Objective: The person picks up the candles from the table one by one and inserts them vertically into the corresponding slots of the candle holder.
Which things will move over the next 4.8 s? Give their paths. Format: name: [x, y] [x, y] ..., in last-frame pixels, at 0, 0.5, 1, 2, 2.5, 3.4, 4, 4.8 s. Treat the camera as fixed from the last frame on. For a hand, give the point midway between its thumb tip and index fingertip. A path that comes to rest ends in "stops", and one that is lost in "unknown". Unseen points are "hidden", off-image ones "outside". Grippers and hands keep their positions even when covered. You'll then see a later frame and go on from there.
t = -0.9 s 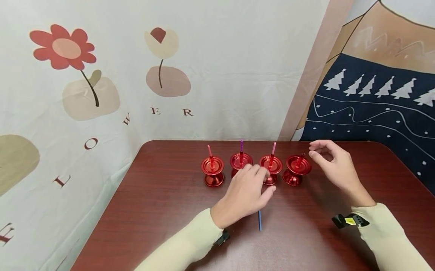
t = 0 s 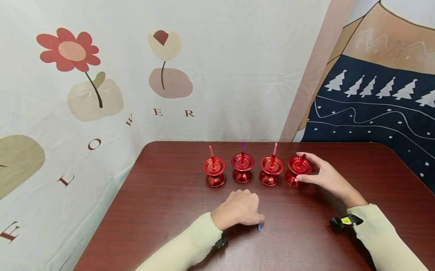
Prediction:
thin blue candle: [259, 218] [262, 210] [261, 210] [260, 211] [264, 207] [291, 176] [303, 161] [306, 147]
left hand: [249, 219] [252, 216] [252, 212] [249, 211] [253, 208] [284, 183] [299, 166] [301, 149]

